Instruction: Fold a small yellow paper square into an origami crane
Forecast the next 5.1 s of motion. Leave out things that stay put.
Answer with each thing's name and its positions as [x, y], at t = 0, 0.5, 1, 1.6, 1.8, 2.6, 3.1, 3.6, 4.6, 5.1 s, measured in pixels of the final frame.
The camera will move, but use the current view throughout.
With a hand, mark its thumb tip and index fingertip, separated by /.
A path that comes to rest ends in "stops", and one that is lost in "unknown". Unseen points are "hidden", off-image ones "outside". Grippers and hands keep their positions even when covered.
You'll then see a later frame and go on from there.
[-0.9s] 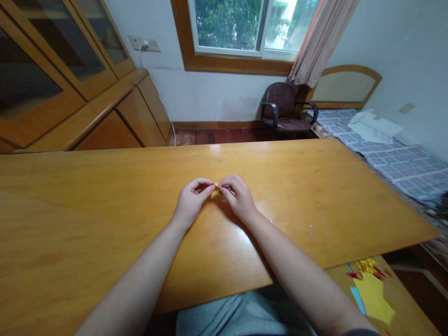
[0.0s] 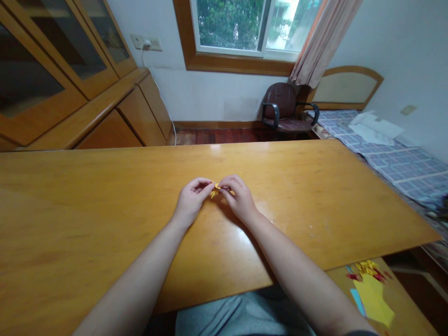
right hand: [221, 190]/[218, 190] [226, 183]/[223, 190] [219, 189]/[222, 188] [218, 192]/[221, 188] [218, 193]/[221, 187] [217, 195]/[219, 189] [217, 195]/[221, 187] [220, 190]/[224, 179] [220, 188]/[224, 182] [218, 190]/[222, 183]

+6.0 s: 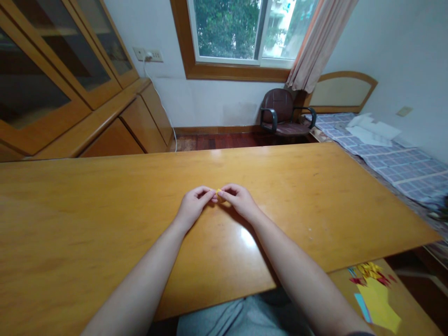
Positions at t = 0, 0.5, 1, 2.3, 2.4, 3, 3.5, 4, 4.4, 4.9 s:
left hand: [216, 192]/[216, 196] [215, 193]/[215, 197] [215, 194]/[214, 197] [203, 185]/[204, 186] [203, 186]/[203, 185] [210, 194]/[214, 193] [211, 194]/[214, 194] [213, 193]/[213, 194] [214, 193]/[214, 195] [213, 194]/[212, 199]

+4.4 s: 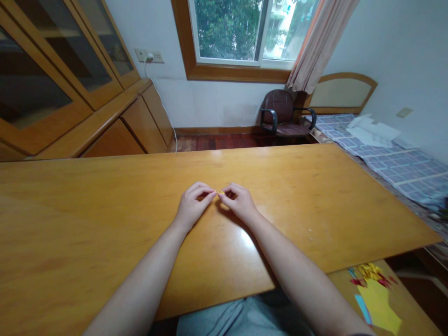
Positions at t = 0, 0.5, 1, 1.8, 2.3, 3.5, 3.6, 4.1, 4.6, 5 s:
left hand: [214, 194]/[215, 196] [214, 194]/[212, 199] [209, 189]/[213, 190] [213, 192]/[213, 195] [213, 192]/[210, 199] [215, 194]/[214, 198] [216, 194]/[214, 199] [209, 188]/[209, 192] [212, 189]/[211, 192] [214, 192]/[212, 183]

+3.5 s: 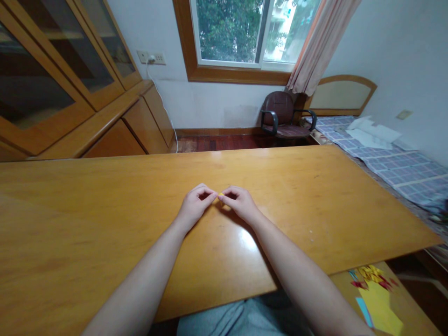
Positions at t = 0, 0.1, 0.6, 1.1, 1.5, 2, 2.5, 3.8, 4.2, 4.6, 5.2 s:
left hand: [217, 194]/[215, 199] [217, 194]/[215, 199] [210, 188]/[210, 192] [213, 190]/[212, 192] [215, 193]/[214, 184] [215, 194]/[217, 192] [215, 192]/[212, 190] [218, 194]/[214, 192] [217, 194]/[214, 192] [219, 194]/[215, 193] [218, 194]/[212, 188]
right hand: [219, 197]/[221, 201] [219, 197]/[221, 201] [223, 191]/[220, 192] [220, 196]/[219, 199] [222, 195]/[221, 199] [220, 199]/[220, 202] [220, 197]/[220, 200] [221, 195]/[220, 197] stops

